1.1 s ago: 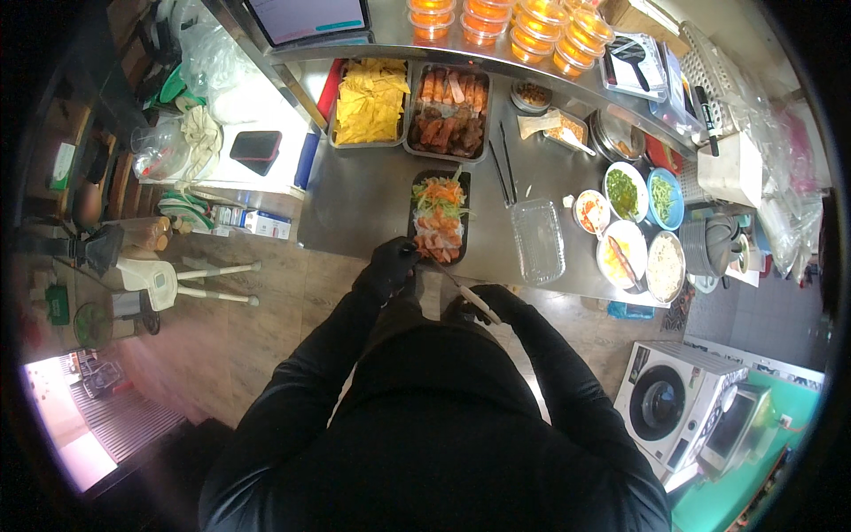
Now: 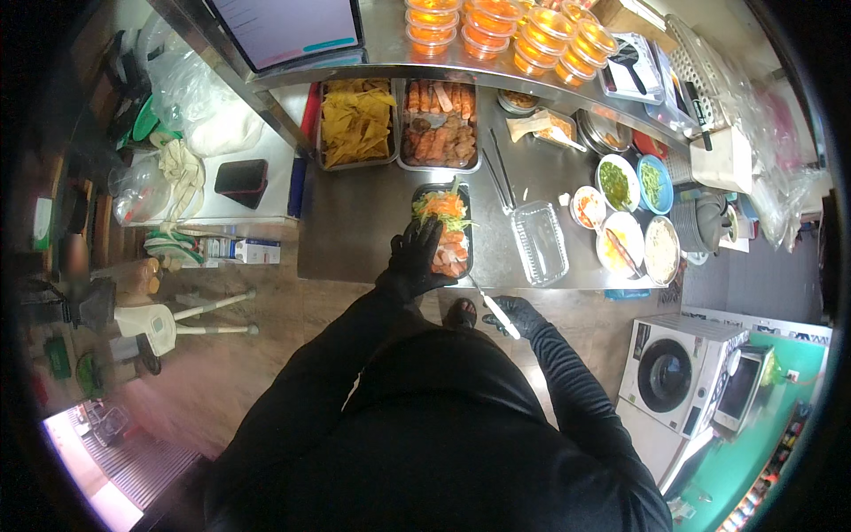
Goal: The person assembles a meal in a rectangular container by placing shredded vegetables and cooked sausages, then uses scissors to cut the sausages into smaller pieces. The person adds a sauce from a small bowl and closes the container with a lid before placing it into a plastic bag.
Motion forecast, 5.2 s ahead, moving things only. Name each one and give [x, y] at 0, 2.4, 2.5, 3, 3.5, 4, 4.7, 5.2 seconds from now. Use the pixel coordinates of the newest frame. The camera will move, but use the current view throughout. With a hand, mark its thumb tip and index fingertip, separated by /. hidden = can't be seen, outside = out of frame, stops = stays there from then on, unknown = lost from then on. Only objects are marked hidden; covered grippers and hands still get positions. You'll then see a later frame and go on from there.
white-handled kitchen scissors: [485, 297] [499, 280] [492, 284] [466, 292] [467, 290] [471, 289] [465, 292] [461, 289]
cooked sausage: hidden [424, 202] [419, 233] [439, 256] [440, 257] [440, 260] [436, 260] [432, 261]
left hand: [451, 276]/[438, 224] [421, 192]/[432, 189] [422, 212]/[431, 217] [434, 258]/[436, 265] [437, 255]/[438, 260] [432, 254]/[433, 260] [428, 255]/[431, 261] [423, 257]/[425, 263]
right hand: [484, 315]/[484, 306] [484, 303]/[486, 286] [481, 305]/[481, 288] [467, 309]/[460, 300] [471, 301]/[462, 296] [475, 299]/[469, 301] [471, 301]/[461, 300] [464, 301]/[455, 296]

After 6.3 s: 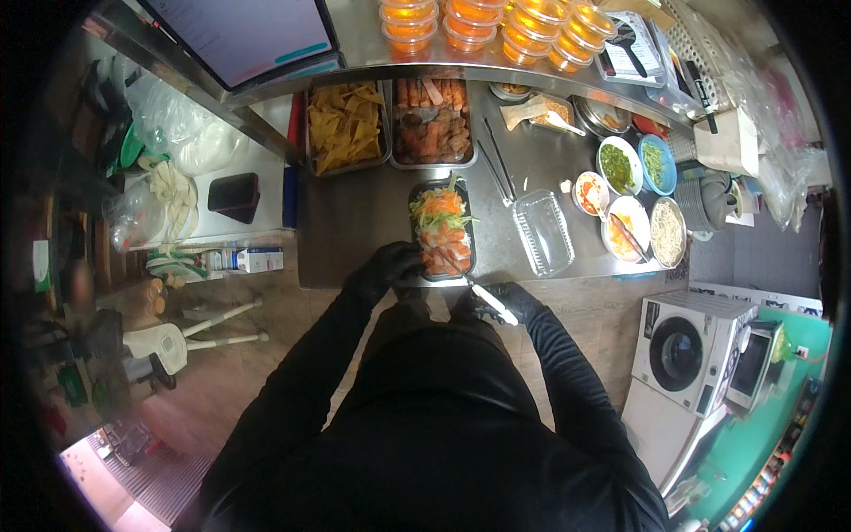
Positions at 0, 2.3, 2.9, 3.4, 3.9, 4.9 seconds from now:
black rectangular meal container: [441, 229] [426, 237] [467, 253] [512, 261] [532, 248] [540, 245]
white-handled kitchen scissors: [473, 286] [494, 231] [518, 197] stops
left hand: [421, 254]/[424, 255] [405, 248]/[405, 241] [446, 268]/[451, 260] [494, 287]/[486, 276] [512, 269]/[508, 258] [515, 269]/[513, 248]
right hand: [480, 295]/[473, 294] [487, 253]/[505, 226] [560, 238]/[565, 227] [622, 193]/[628, 185] [625, 160]/[619, 156] [641, 176]/[635, 172]

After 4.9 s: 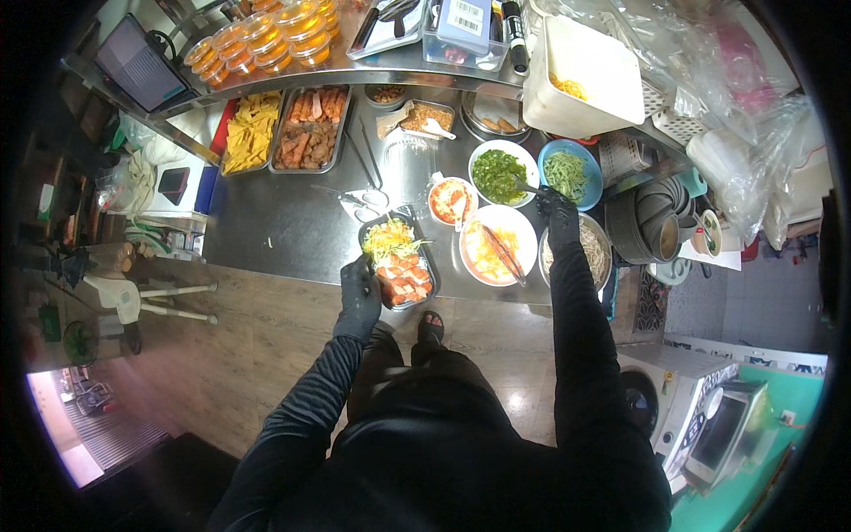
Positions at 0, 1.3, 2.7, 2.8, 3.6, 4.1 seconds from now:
black rectangular meal container: [399, 261] [406, 257] [406, 261] [406, 257] [395, 261] [338, 267]
metal sauce spoon: [528, 189] [536, 192] [435, 271] [435, 269] [443, 260] hidden
left hand: [372, 282]/[369, 259] [383, 298]/[384, 288] [395, 298]/[395, 295] [395, 296]/[396, 294] [381, 296]/[383, 296] [332, 304]/[334, 301]
right hand: [550, 193]/[543, 189] [549, 203]/[547, 197] [459, 283]/[451, 271] [460, 283]/[453, 271] [479, 267]/[469, 258] [504, 175]/[512, 162]

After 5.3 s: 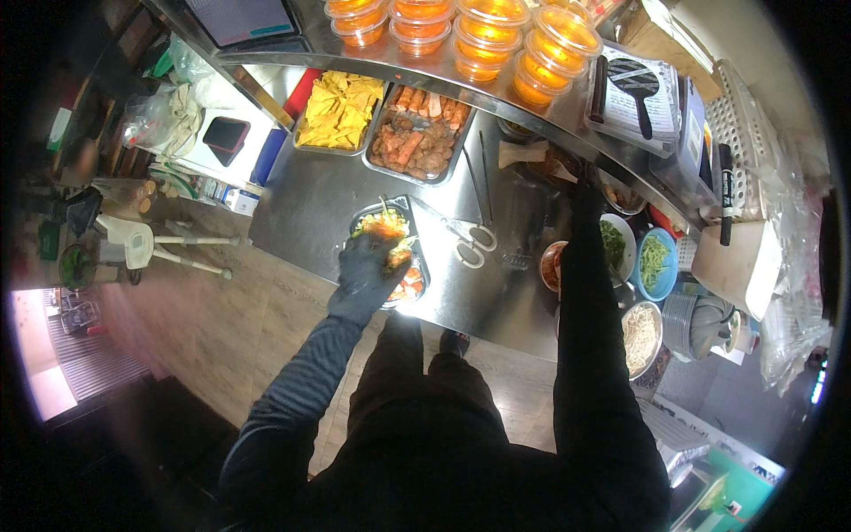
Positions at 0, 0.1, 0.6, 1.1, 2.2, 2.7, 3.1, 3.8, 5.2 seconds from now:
black rectangular meal container: [392, 253] [392, 253] [392, 253] [392, 253] [386, 260] [395, 250] [375, 255] [365, 253] [354, 247]
clear plastic lid: [523, 223] [523, 223] [523, 223] [523, 223] [523, 223] [523, 223] [508, 231] [373, 222] [340, 241]
white plastic spoon: [564, 174] [551, 169] [559, 175] [533, 193] [425, 264] [573, 181] [554, 173] stops
left hand: [403, 264]/[392, 239] [420, 247]/[406, 224] [388, 235]/[382, 223] [353, 258]/[348, 246] [385, 285]/[368, 265] [358, 240]/[358, 234] [347, 247]/[350, 247] [331, 213]/[335, 187] [338, 232]/[344, 208]
right hand: [573, 176]/[574, 177] [572, 175]/[570, 176] [578, 183]/[573, 181] [558, 204]/[549, 203] [448, 265]/[442, 253] [583, 185]/[587, 177] [506, 221]/[537, 202] [401, 257]/[413, 215] [354, 267]/[366, 229]

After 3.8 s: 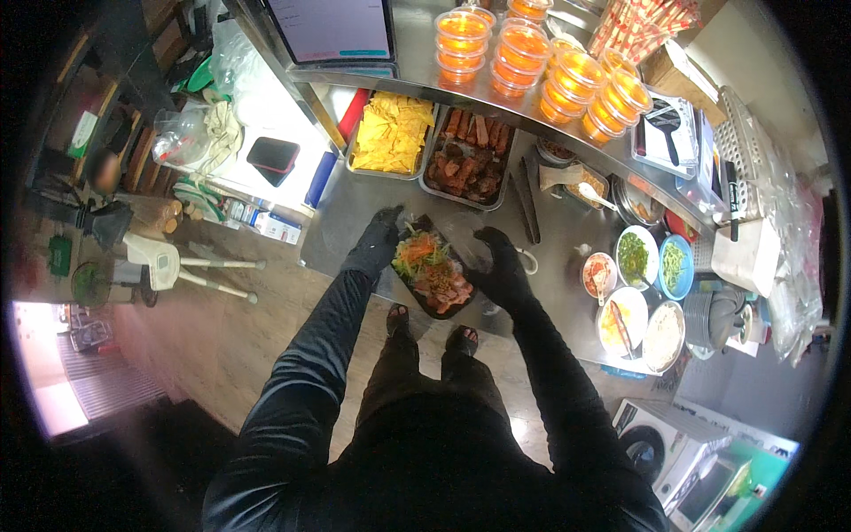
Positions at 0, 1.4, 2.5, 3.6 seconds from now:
clear plastic lid: [449, 239] [412, 255] [426, 259] [416, 257]
left hand: [392, 231]/[396, 207] [401, 249]/[407, 227] [409, 239]/[408, 216] [398, 263]/[405, 248]
right hand: [467, 273]/[479, 234] [418, 283]/[430, 247] [432, 296]/[466, 259] [427, 301]/[460, 262]

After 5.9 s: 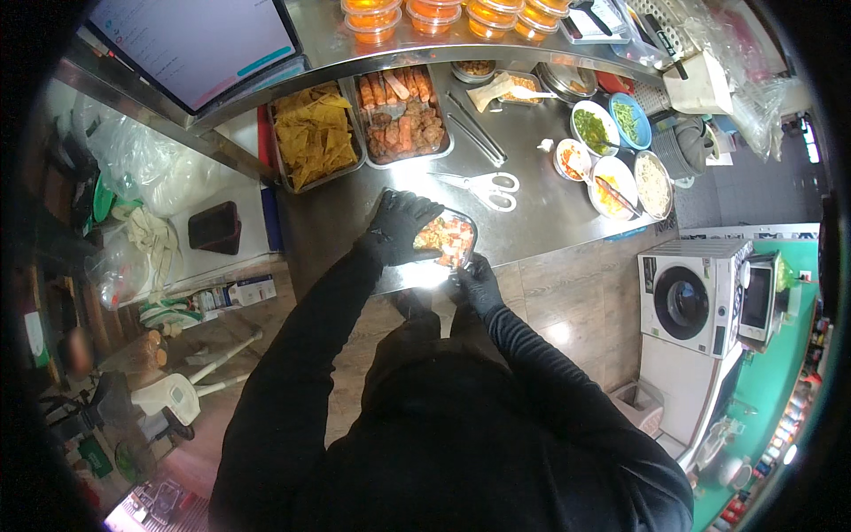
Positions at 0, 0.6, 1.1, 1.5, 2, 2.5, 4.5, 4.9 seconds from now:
left hand: [438, 254]/[442, 206] [437, 248]/[440, 199] [436, 250]/[440, 199] [438, 248]/[436, 199] [436, 246]/[435, 196] [432, 234]/[431, 192] [389, 219]/[386, 222] [384, 252]/[382, 254]
right hand: [456, 273]/[461, 257] [455, 262]/[462, 253] [460, 255]/[458, 257] [462, 255]/[459, 252] [466, 247]/[463, 245] [465, 236]/[480, 209] [447, 267]/[439, 212] [456, 228]/[462, 214]

